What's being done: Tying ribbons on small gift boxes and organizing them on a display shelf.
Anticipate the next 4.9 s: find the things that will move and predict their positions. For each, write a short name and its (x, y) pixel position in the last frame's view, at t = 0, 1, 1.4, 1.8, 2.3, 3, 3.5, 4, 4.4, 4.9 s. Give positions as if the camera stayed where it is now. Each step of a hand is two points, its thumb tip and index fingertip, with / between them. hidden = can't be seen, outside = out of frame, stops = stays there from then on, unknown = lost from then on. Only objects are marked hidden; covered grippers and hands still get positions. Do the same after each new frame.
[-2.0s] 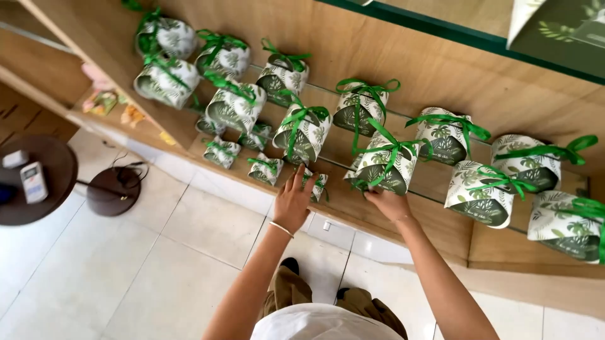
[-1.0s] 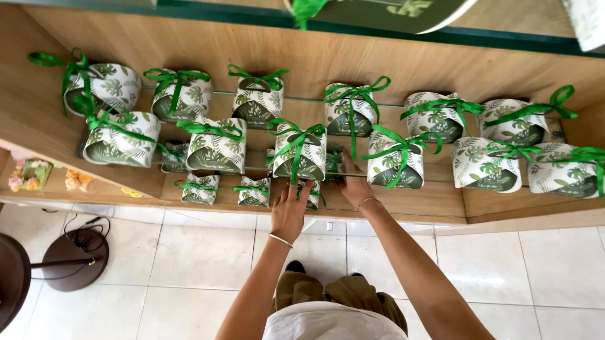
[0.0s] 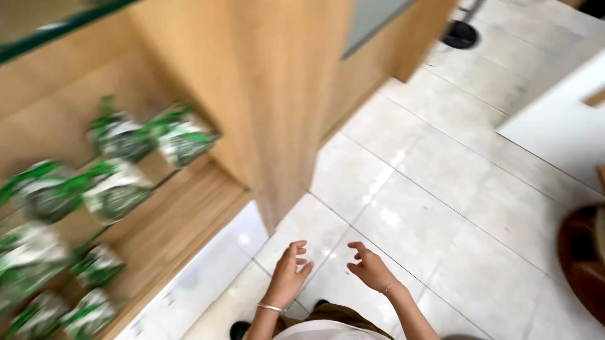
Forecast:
left hand: (313, 263)/(305, 244) (440, 121)/(439, 119) (470, 69)/(464, 70) (501, 29)/(495, 31) outside outside outside outside outside outside
right hand: (347, 264)/(349, 246) (473, 139)/(480, 137) (501, 93)/(505, 93) (538, 43)/(538, 43) (561, 7)/(559, 9) outside outside outside outside outside

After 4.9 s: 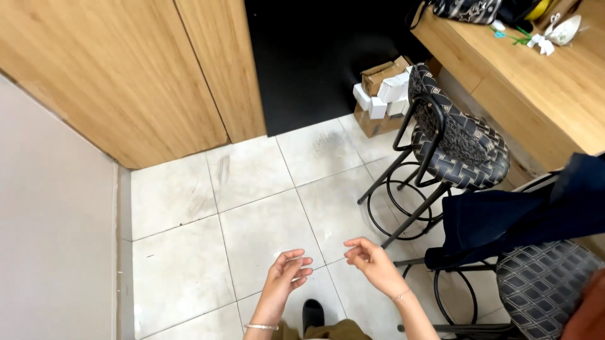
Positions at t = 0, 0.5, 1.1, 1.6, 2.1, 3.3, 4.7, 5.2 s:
small leaf-print gift box with green ribbon: hidden hidden outside outside outside outside outside (527, 25)
left hand: (299, 259)/(303, 253) (310, 140)/(315, 144) (338, 51)/(342, 58) (409, 23)/(411, 31) (462, 31)/(463, 39) (591, 62)/(589, 70) (602, 46)/(595, 46) (530, 15)/(518, 14)
right hand: (353, 255)/(345, 243) (350, 157)/(347, 151) (363, 43)/(364, 42) (438, 4)/(443, 7) (472, 51)/(480, 56) outside outside (545, 5)/(545, 2)

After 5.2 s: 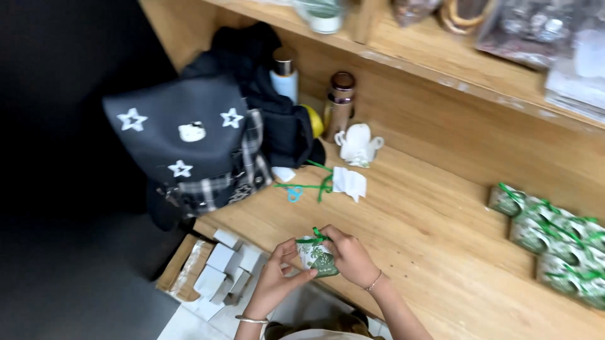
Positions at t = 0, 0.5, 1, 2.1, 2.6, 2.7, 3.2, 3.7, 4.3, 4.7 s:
small leaf-print gift box with green ribbon: (319, 256) (223, 273) (141, 281) outside outside outside hidden hidden hidden hidden
left hand: (314, 274)/(295, 240) (205, 289)/(192, 276) (116, 310)/(111, 303) outside unknown
right hand: (324, 244)/(320, 234) (212, 258)/(210, 251) (139, 272)/(122, 253) outside outside unknown

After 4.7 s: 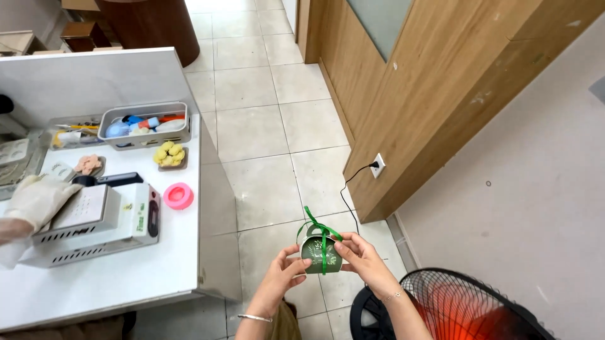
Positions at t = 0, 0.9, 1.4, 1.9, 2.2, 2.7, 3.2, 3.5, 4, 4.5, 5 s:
small leaf-print gift box with green ribbon: (321, 251) (288, 76) (289, 20) outside outside outside outside outside outside outside outside
left hand: (307, 261)/(301, 248) (281, 76)/(276, 77) (284, 17)/(280, 21) outside outside outside outside outside outside outside outside
right hand: (338, 244)/(332, 240) (290, 64)/(292, 66) (290, 11)/(291, 13) outside outside outside outside outside outside outside outside

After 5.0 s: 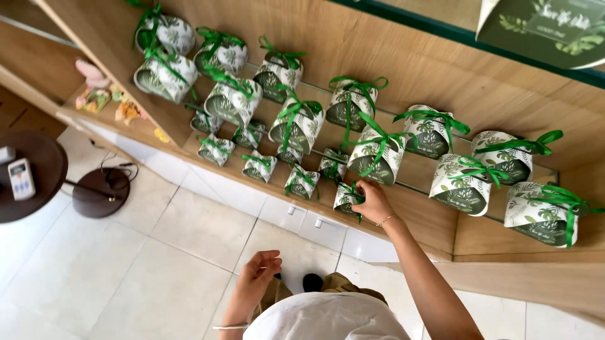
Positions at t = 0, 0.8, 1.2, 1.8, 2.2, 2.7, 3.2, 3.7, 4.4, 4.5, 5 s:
left hand: (275, 264)/(279, 254) (268, 238)/(273, 234) (329, 266)/(333, 263) outside outside outside outside outside outside outside outside
right hand: (354, 206)/(357, 188) (360, 224)/(380, 203) outside outside outside outside outside outside outside outside outside

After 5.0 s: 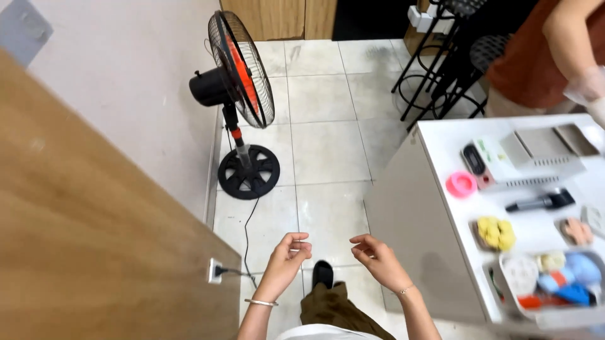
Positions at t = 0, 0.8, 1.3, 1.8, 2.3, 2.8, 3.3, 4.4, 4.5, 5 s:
left hand: (305, 249)/(307, 237) (340, 66)/(342, 66) (345, 4)/(346, 5) outside outside outside outside outside outside outside
right hand: (355, 253)/(352, 246) (371, 72)/(369, 73) (370, 11)/(369, 13) outside outside outside outside outside outside outside

